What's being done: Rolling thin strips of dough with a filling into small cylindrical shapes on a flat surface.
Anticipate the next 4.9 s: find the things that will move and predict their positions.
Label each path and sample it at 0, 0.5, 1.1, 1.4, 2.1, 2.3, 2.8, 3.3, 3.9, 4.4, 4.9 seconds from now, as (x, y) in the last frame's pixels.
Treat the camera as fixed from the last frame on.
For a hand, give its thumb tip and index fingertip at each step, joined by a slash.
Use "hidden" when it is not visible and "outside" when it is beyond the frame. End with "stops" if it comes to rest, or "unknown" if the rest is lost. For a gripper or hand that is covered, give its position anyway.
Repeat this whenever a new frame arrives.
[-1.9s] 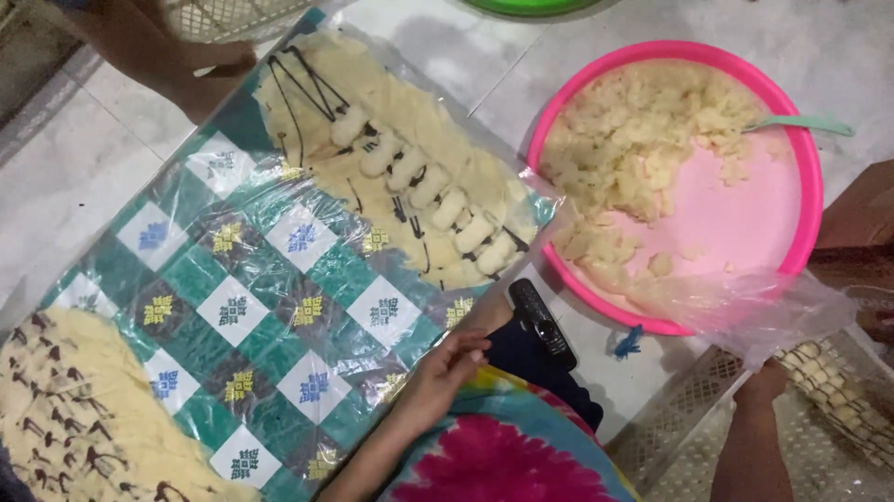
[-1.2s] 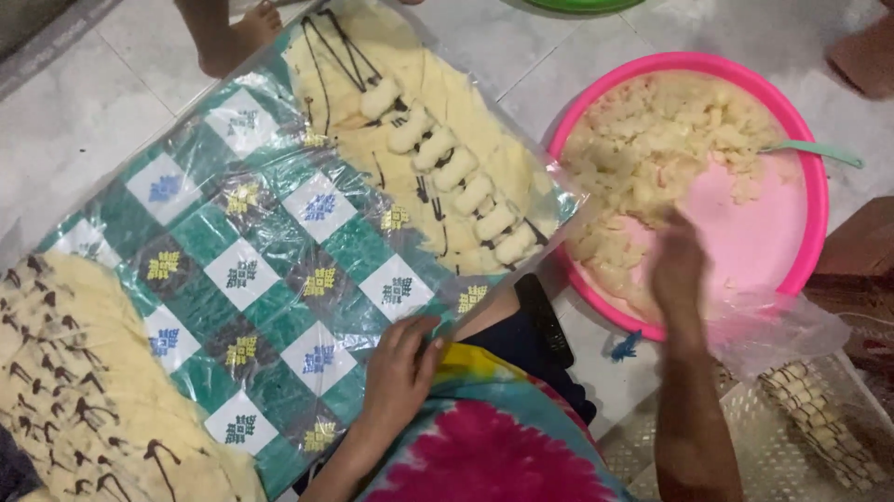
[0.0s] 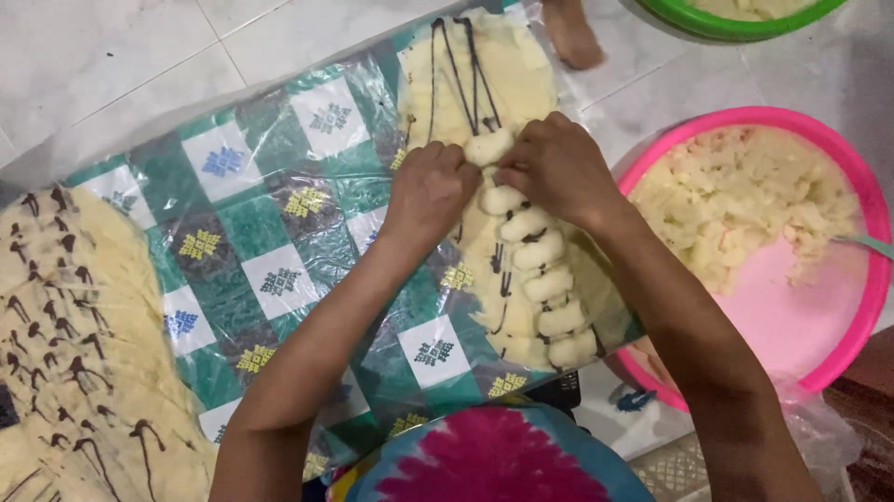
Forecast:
chocolate-striped filled dough roll: (489, 146) (479, 137) (476, 118) (471, 118) (490, 113) (487, 98) (478, 83) (474, 86) (470, 81) (482, 77) (469, 34)
left hand: (476, 170)/(466, 178) (467, 137)/(456, 138) (485, 151)/(442, 102) (422, 126)/(413, 149) (495, 148)/(484, 137) (488, 134)/(499, 106) (493, 136)/(503, 110) (484, 146)/(489, 117) (484, 148)/(487, 125) (483, 139)/(480, 108) (464, 103)/(458, 26)
right hand: (503, 176)/(508, 170) (498, 139)/(507, 135) (508, 142)/(518, 95) (558, 104)/(563, 100) (506, 134)/(510, 126) (507, 144)/(510, 137) (498, 41)/(491, 30) (526, 18)/(521, 13) (477, 35)/(470, 25) (495, 76)/(490, 47) (468, 72)/(472, 37)

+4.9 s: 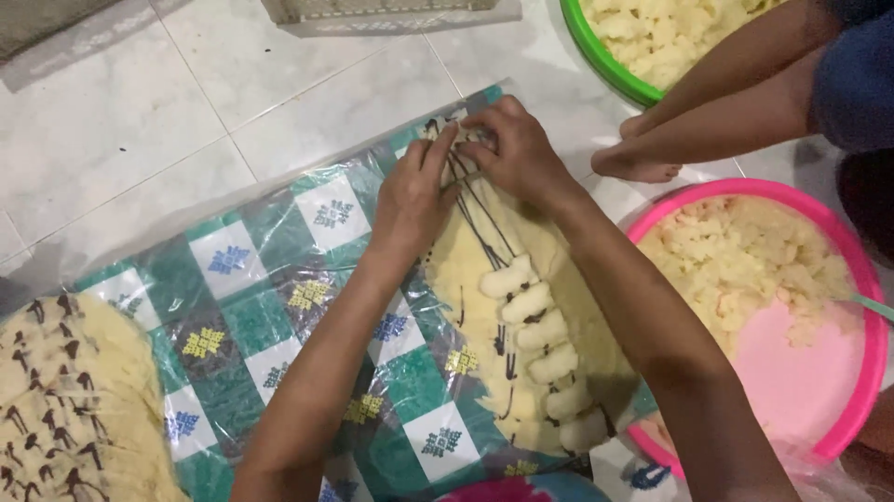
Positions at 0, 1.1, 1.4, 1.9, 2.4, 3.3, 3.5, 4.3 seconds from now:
chocolate-striped filled dough roll: (458, 137) (342, 231) stops
chocolate-striped filled dough roll: (506, 278) (501, 263) (506, 258) (496, 231) (494, 228) (494, 215) (493, 220) (474, 204)
left hand: (456, 191)/(447, 125) (488, 286)/(480, 290) (499, 269)/(489, 268) (487, 241)/(466, 234) (502, 260)/(482, 215) (440, 246)/(432, 274) (441, 246)/(435, 268) (498, 258)/(485, 247)
right hand: (459, 163)/(460, 131) (552, 256)/(543, 252) (542, 255)/(542, 246) (526, 215)/(531, 211) (519, 250)/(502, 213) (562, 199)/(581, 206) (543, 206)/(560, 210) (505, 243)/(502, 232)

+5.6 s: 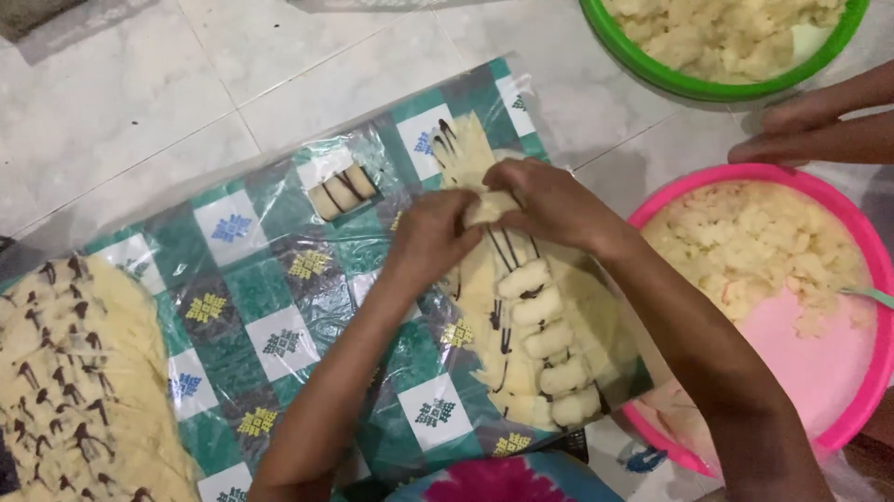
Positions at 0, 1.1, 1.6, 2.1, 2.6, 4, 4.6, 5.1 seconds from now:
chocolate-striped filled dough roll: (487, 208) (424, 126) (368, 234) stops
chocolate-striped filled dough roll: (522, 279) (522, 279) (538, 271) (542, 266) (526, 255) (514, 205) (509, 198) (506, 210)
left hand: (482, 227)/(475, 201) (429, 139)/(418, 84) (509, 278)/(505, 276) (514, 246)/(495, 252) (527, 262)/(510, 218) (511, 241)/(511, 218) (513, 241)/(517, 225) (504, 228)/(494, 205)
right hand: (500, 225)/(493, 184) (546, 195)/(537, 181) (564, 258)/(561, 251) (540, 266)/(548, 239) (521, 228)/(524, 202) (520, 247)/(524, 233) (504, 163)/(503, 151) (524, 223)/(518, 194)

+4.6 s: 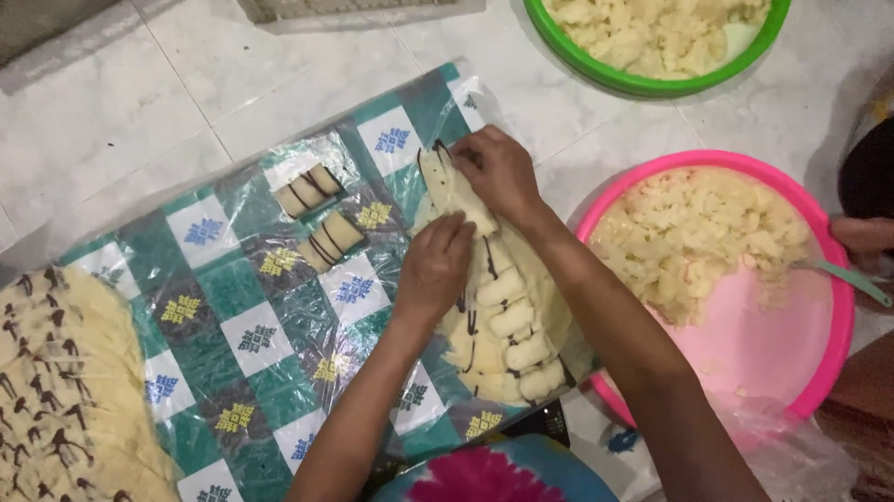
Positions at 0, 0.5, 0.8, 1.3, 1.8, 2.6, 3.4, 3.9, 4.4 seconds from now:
chocolate-striped filled dough roll: (461, 198) (461, 210) (447, 181) (464, 149) (355, 186) stops
chocolate-striped filled dough roll: (500, 287) (500, 287) (500, 287) (500, 287) (496, 273) (477, 249) (477, 251) (486, 227) (481, 230)
left hand: (472, 239)/(474, 223) (464, 228)/(454, 206) (452, 206)/(437, 153) (465, 162)/(455, 109) (422, 208)/(414, 180) (460, 248)/(453, 244) (444, 267)/(424, 268) (489, 249)/(485, 252) (487, 259)/(489, 250)
right hand: (459, 165)/(457, 154) (482, 221)/(474, 193) (458, 193)/(459, 167) (467, 147)/(474, 124) (537, 274)/(532, 269) (506, 224)/(514, 220) (540, 239)/(537, 220) (529, 235)/(538, 232) (507, 237)/(513, 234)

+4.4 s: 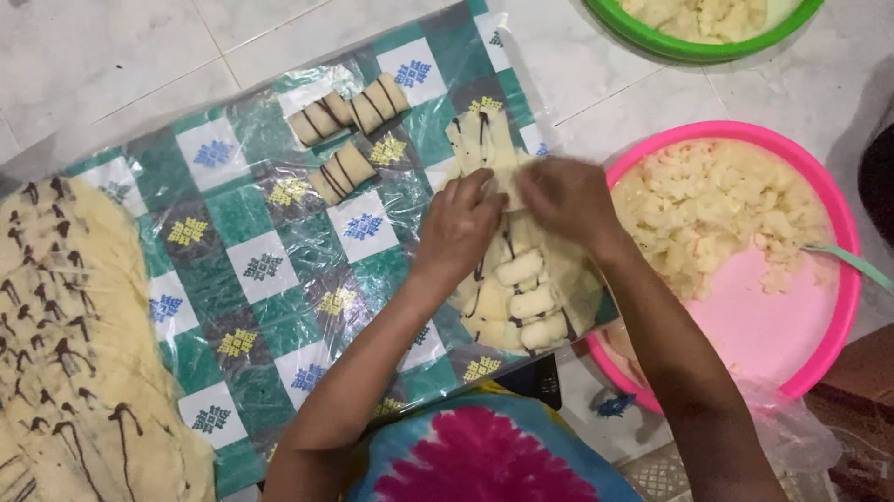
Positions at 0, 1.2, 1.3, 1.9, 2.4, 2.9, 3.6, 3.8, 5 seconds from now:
chocolate-striped filled dough roll: (496, 170) (498, 190) (489, 171) (474, 143) (485, 123) (423, 77) stops
chocolate-striped filled dough roll: (520, 268) (520, 268) (520, 268) (520, 268) (520, 268) (528, 253) (524, 258) (516, 243) (508, 231)
left hand: (497, 204)/(500, 194) (495, 219)/(488, 177) (487, 198)/(477, 170) (472, 161)/(438, 105) (480, 142)/(485, 92) (504, 255)/(491, 255) (516, 281)/(507, 268) (511, 263)/(505, 245) (470, 241)/(455, 260)
right hand: (520, 182)/(526, 181) (513, 203)/(505, 172) (499, 184)/(494, 159) (480, 164)/(478, 136) (561, 144)/(547, 134) (556, 264)/(553, 259) (550, 259)/(554, 242) (530, 233)/(540, 221) (559, 218)/(577, 225)

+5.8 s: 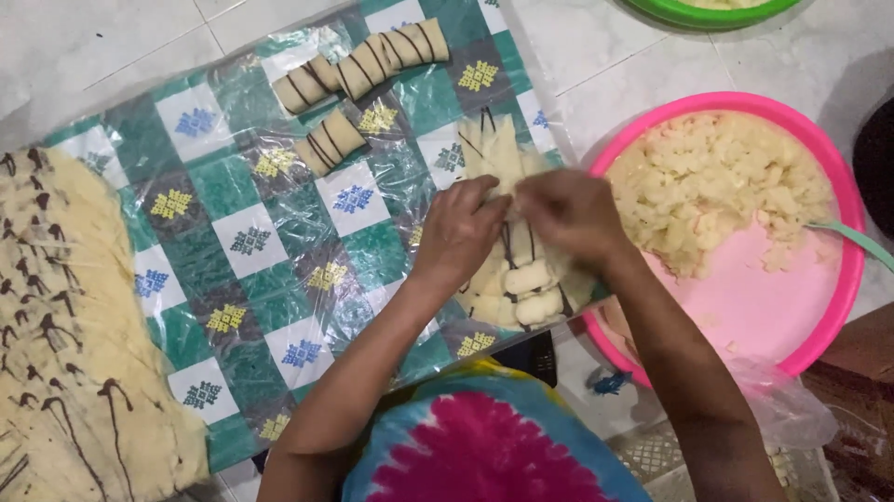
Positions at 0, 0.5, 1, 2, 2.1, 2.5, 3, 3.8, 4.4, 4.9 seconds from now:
chocolate-striped filled dough roll: (503, 174) (499, 173) (509, 188) (498, 107) (504, 88) (406, 110) stops
chocolate-striped filled dough roll: (527, 278) (527, 278) (527, 278) (527, 278) (527, 278) (527, 278) (537, 274) (529, 249) stops
left hand: (499, 210)/(512, 192) (507, 226)/(514, 202) (502, 205)/(500, 182) (504, 128)/(514, 72) (495, 113)/(508, 63) (445, 163)/(462, 126) (521, 289)/(514, 293) (533, 282)/(516, 225) (474, 267)/(460, 290) (493, 263)/(478, 273)
right hand: (524, 199)/(528, 198) (502, 128)/(502, 122) (519, 210)/(520, 171) (549, 103)/(545, 96) (575, 138)/(568, 131) (584, 291)/(575, 284) (556, 268)/(565, 257) (542, 267)/(537, 229) (568, 240)/(586, 246) (574, 237)/(588, 241)

